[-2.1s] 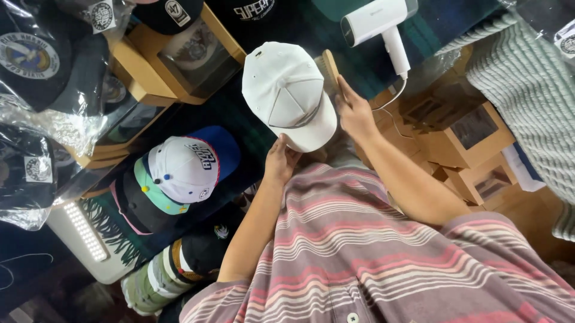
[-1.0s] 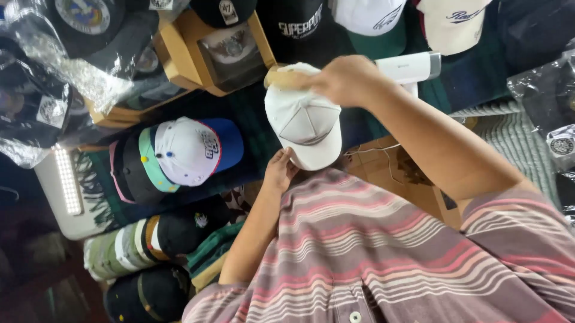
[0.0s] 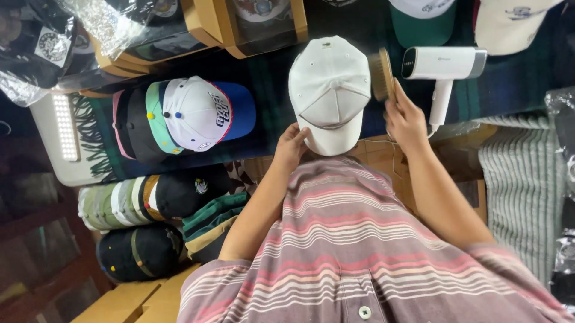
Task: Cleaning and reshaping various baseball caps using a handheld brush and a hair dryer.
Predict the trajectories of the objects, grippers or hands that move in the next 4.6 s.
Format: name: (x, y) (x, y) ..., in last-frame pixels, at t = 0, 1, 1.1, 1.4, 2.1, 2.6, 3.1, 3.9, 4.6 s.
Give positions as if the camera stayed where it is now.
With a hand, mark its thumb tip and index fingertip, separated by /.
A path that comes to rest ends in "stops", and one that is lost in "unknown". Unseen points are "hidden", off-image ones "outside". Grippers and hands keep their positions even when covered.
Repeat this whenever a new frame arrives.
white baseball cap: (330, 94) (341, 92) (342, 91) (341, 90) (329, 93) (334, 91) (334, 86) (330, 90) (330, 95)
wooden brush: (385, 77) (347, 161) (338, 148) (296, 134) (374, 51) (307, 55) (285, 58) (376, 36) (378, 94)
left hand: (309, 128)/(309, 123) (308, 128)/(314, 125) (307, 129)/(315, 126) (279, 126)/(310, 124) (311, 133)/(310, 130) (313, 132)/(312, 130) (313, 138)/(316, 139) (324, 126)/(296, 110) (285, 103)/(290, 95)
right hand: (389, 103)/(394, 82) (347, 181)/(347, 167) (344, 170)/(340, 157) (306, 151)/(308, 148) (389, 79)/(390, 54) (337, 51)/(318, 47) (299, 45)/(287, 41) (386, 58)/(385, 39) (386, 86)/(390, 72)

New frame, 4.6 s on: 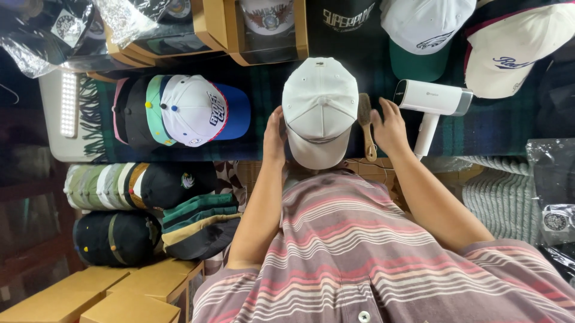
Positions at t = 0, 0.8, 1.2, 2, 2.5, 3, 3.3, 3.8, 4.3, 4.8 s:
white baseball cap: (320, 111) (307, 117) (308, 116) (315, 114) stops
white handheld dryer: (434, 102) (434, 102) (434, 102) (434, 102) (431, 96) (360, 110) (381, 97) (386, 101) (388, 109) (364, 103)
left hand: (273, 111)/(281, 105) (252, 101)/(271, 90) (265, 114)/(266, 102) (288, 160)/(286, 152) (261, 131)/(259, 122) (303, 99)/(304, 84) (309, 99)/(305, 81) (310, 99)/(306, 81) (312, 99)/(308, 80) (307, 107)/(301, 86)
right hand: (375, 111)/(380, 99) (344, 90)/(337, 86) (346, 118)/(348, 105) (349, 151)/(348, 152) (412, 123)/(423, 118) (360, 152)/(375, 124) (379, 136)/(395, 113) (382, 140)/(388, 124) (380, 140)/(386, 130) (374, 143)/(382, 113)

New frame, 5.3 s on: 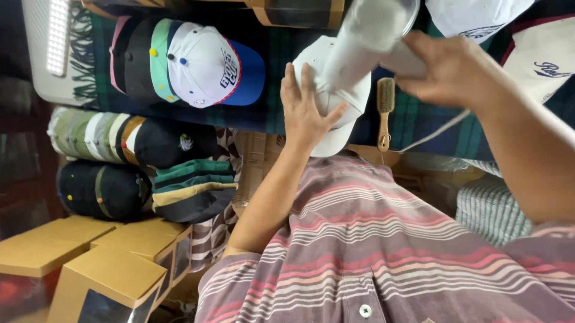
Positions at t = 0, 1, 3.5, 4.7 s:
white handheld dryer: (368, 40) (331, 34) hidden (354, 170)
left hand: (346, 106)/(305, 65) (348, 111)/(302, 73) (288, 126)/(293, 116) (290, 117)/(290, 115)
right hand: (400, 84)/(401, 42) (379, 50)/(370, 12) unknown

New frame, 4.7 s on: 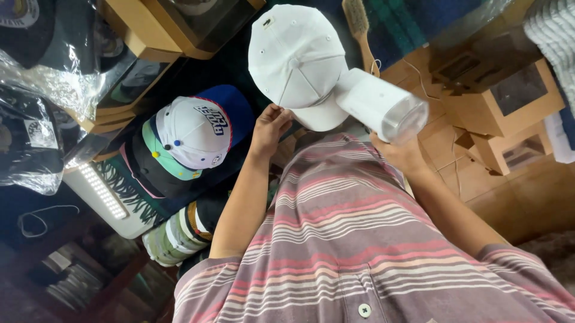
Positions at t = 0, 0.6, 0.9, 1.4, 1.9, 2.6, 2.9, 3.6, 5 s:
white baseball cap: (299, 66) (301, 64) (301, 63) (300, 68) (300, 66) (298, 61) (298, 63) (295, 51) (295, 51)
white handheld dryer: (381, 108) (313, 145) (348, 138) (396, 86) outside outside stops
left hand: (290, 111)/(287, 109) (274, 115)/(285, 118) (290, 111)/(307, 110) (289, 112)/(306, 117) (292, 115)/(300, 117) (293, 114)/(301, 106) (292, 116)/(299, 110) (283, 119)/(286, 118) (280, 115)/(286, 110)
right hand: (371, 133)/(375, 124) (336, 156)/(332, 139) (362, 162)/(364, 136) (391, 118)/(392, 107) outside outside outside outside (497, 6)/(504, 8)

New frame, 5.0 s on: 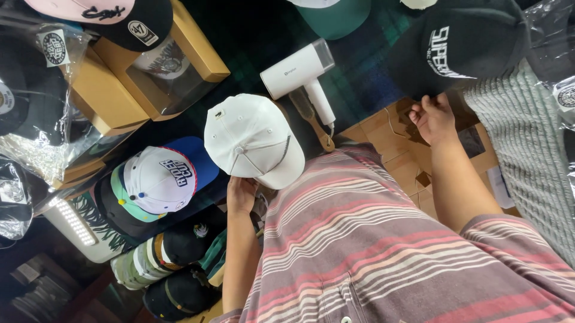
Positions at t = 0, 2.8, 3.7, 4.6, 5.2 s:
black cap with white lettering: (458, 49) (457, 24) stops
stack of caps with cream cap on top: (418, 4) outside outside stops
right hand: (424, 95)/(429, 98) outside outside (519, 54)/(537, 37) (440, 70)/(440, 62)

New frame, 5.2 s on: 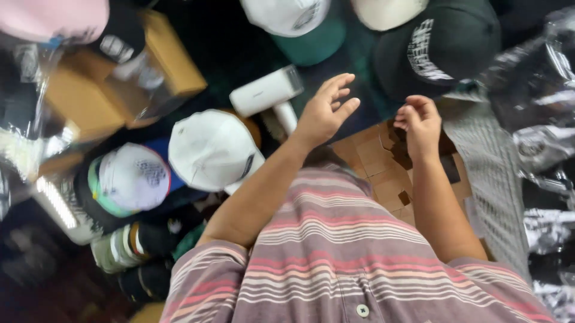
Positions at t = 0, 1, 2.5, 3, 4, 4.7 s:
white baseball cap: (214, 151) (186, 184) (226, 179) (228, 187) (338, 153) (425, 69)
left hand: (355, 103)/(350, 79) (158, 206)/(157, 174) (198, 179)/(210, 178) (192, 185)/(218, 173) (287, 134)/(313, 134) (373, 73)/(368, 57)
right hand: (409, 109)/(410, 102) (239, 163)/(236, 145) (252, 151)/(256, 140) (263, 154)/(271, 153) (404, 137)/(390, 125) (431, 107)/(430, 99)

